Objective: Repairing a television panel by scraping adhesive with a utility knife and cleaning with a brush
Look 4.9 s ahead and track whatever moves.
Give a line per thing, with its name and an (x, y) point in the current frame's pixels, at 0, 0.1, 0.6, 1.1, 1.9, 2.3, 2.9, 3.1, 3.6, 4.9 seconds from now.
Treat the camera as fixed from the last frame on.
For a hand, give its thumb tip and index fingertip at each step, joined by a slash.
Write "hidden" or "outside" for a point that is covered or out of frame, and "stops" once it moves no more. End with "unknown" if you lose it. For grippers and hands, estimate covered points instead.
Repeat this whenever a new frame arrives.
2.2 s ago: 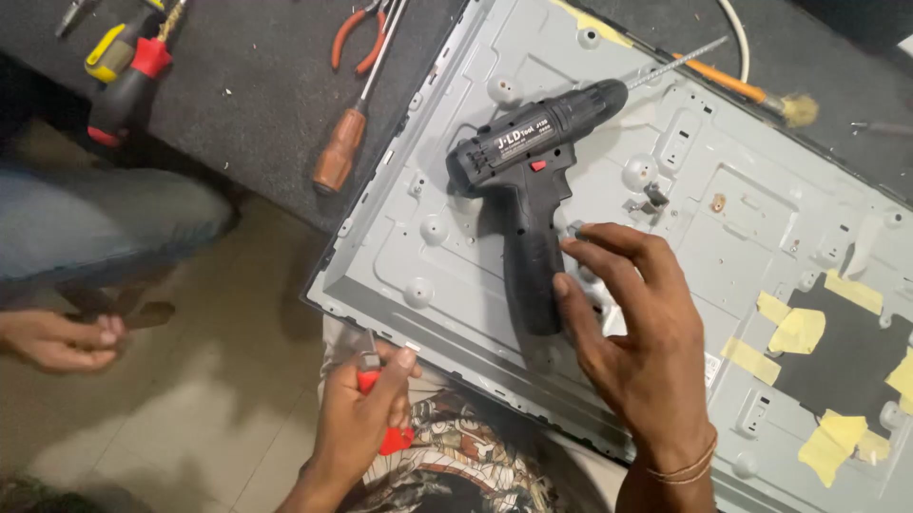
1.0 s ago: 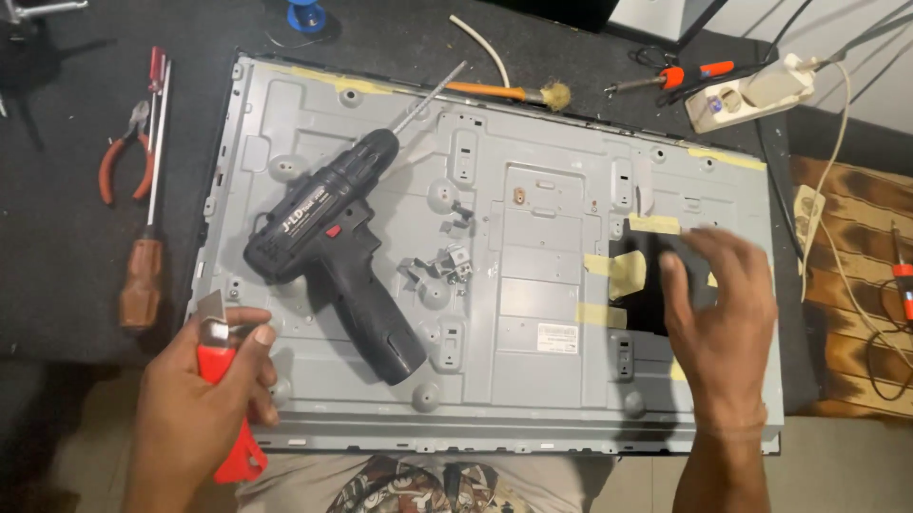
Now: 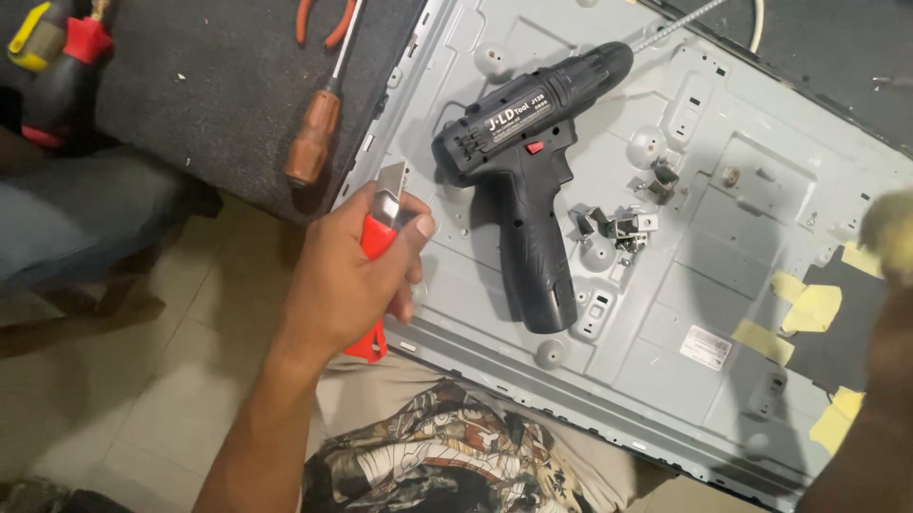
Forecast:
red utility knife: (375, 264) (373, 267) (375, 266) (376, 268) (375, 272) (367, 262) (347, 260) (348, 255) (309, 276) (255, 315)
orange-handled brush: (892, 235) (836, 384) (612, 467) (464, 453) (488, 469) (573, 456) (436, 435) (513, 444) (409, 428) (318, 402)
left hand: (424, 224)/(420, 227) (423, 226)/(420, 229) (422, 230)/(420, 231) (426, 229)/(425, 232) (427, 230)/(425, 233) (416, 232)/(413, 234) (400, 226)/(404, 225) (399, 225)/(404, 224) (284, 168)/(375, 220) (321, 244)/(332, 270)
right hand: outside (829, 386)/(806, 384) (579, 454)/(585, 438) (438, 405)/(445, 393) (467, 441)/(471, 414) (549, 451)/(543, 450) (412, 414)/(398, 387) (488, 430)/(485, 401) (387, 405)/(372, 372) (319, 371)/(281, 346)

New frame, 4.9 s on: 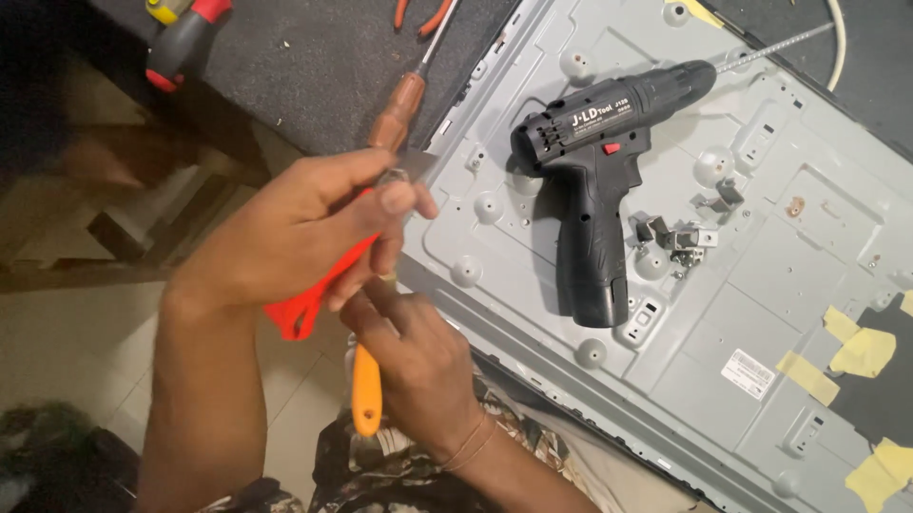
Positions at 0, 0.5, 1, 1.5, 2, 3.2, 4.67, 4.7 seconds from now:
red utility knife: (342, 256) (316, 356) (334, 367) (361, 387) (353, 376) (357, 379) (355, 388) (356, 390)
orange-handled brush: (369, 356) (559, 420) (620, 410) (612, 413) (607, 415) stops
left hand: (413, 199)/(411, 230) (348, 292)/(368, 322) (361, 296)/(365, 327) (383, 312)/(394, 328) (368, 299)/(380, 319) (371, 304)/(383, 326) (384, 314)/(399, 331) (387, 318)/(401, 334)
right hand: (373, 329)/(347, 297) (518, 402)/(518, 365) (600, 395)/(604, 368) (590, 395)/(587, 397) (583, 399)/(600, 426) (581, 397)/(604, 432) (585, 402)/(584, 385) (584, 402)/(584, 395)

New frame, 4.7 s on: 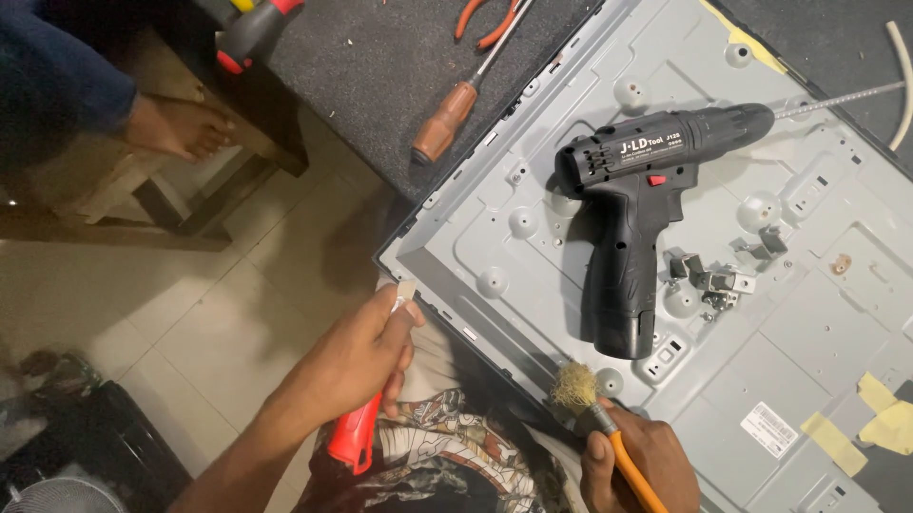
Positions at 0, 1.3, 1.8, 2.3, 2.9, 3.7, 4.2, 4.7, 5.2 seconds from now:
red utility knife: (371, 382) (389, 397) (414, 409) (445, 398) (460, 375) (470, 344) (470, 350) (460, 347) (459, 346)
left hand: (410, 316)/(422, 333) (435, 330)/(433, 359) (429, 358)/(445, 329) (430, 338)/(434, 333) (438, 325)/(464, 309) (411, 295)/(469, 321) (413, 295)/(469, 324) (407, 295)/(456, 326) (408, 297)/(461, 327)
right hand: (595, 429)/(595, 421) (589, 429)/(586, 422) (591, 426)/(589, 425) (590, 426)/(607, 457) (588, 430)/(598, 447) (593, 430)/(597, 441) (590, 432)/(595, 442) (588, 433)/(602, 449) (591, 430)/(598, 442)

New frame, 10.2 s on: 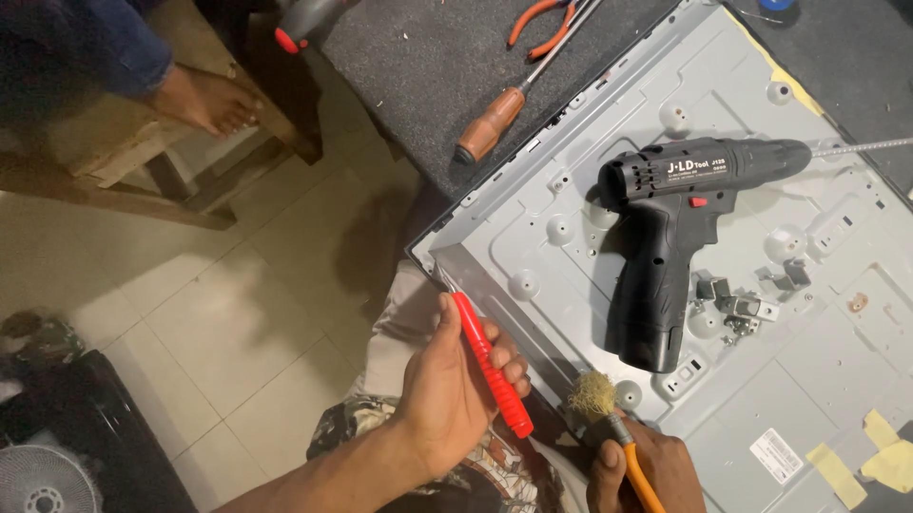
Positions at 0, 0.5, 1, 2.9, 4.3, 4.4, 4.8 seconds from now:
red utility knife: (485, 356) (483, 354) (488, 360) (610, 473) (700, 470) (695, 465) (691, 454)
orange-handled brush: (628, 449) (626, 452) (627, 450) (754, 392) (361, 215) (374, 228) (387, 205)
left hand: (438, 296)/(489, 339) (436, 292)/(488, 334) (443, 298)/(499, 344) (771, 425)/(748, 386) (372, 189)/(356, 209) (397, 206)/(372, 215) (423, 184)/(400, 185)
right hand: (604, 438)/(611, 458) (605, 438)/(609, 458) (603, 437)/(607, 456) (593, 482)/(575, 446) (642, 461)/(641, 444) (640, 459)/(642, 443) (635, 455)/(644, 434)

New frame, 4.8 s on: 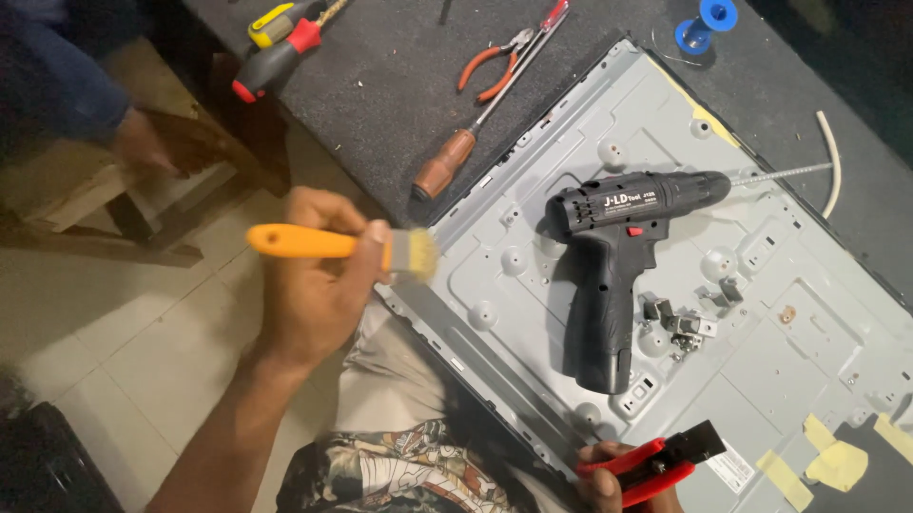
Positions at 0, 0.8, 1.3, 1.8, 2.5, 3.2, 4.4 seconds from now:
red utility knife: (653, 466) (657, 453) (649, 442) (637, 446) (601, 454) (597, 430) (597, 436)
orange-handled brush: (342, 247) (325, 262) (512, 140) (641, 25) outside (368, 251) (448, 257)
left hand: (376, 225)/(354, 227) (350, 251)/(326, 268) (515, 157)/(504, 155) (646, 44)/(627, 43) outside/(623, 14) (385, 250)/(383, 279) (467, 260)/(469, 266)
right hand: (601, 472)/(610, 449) (615, 467)/(623, 441) (652, 426)/(614, 435) (598, 461)/(607, 445) (571, 459)/(576, 444) (576, 446)/(569, 437) (581, 456)/(565, 458)

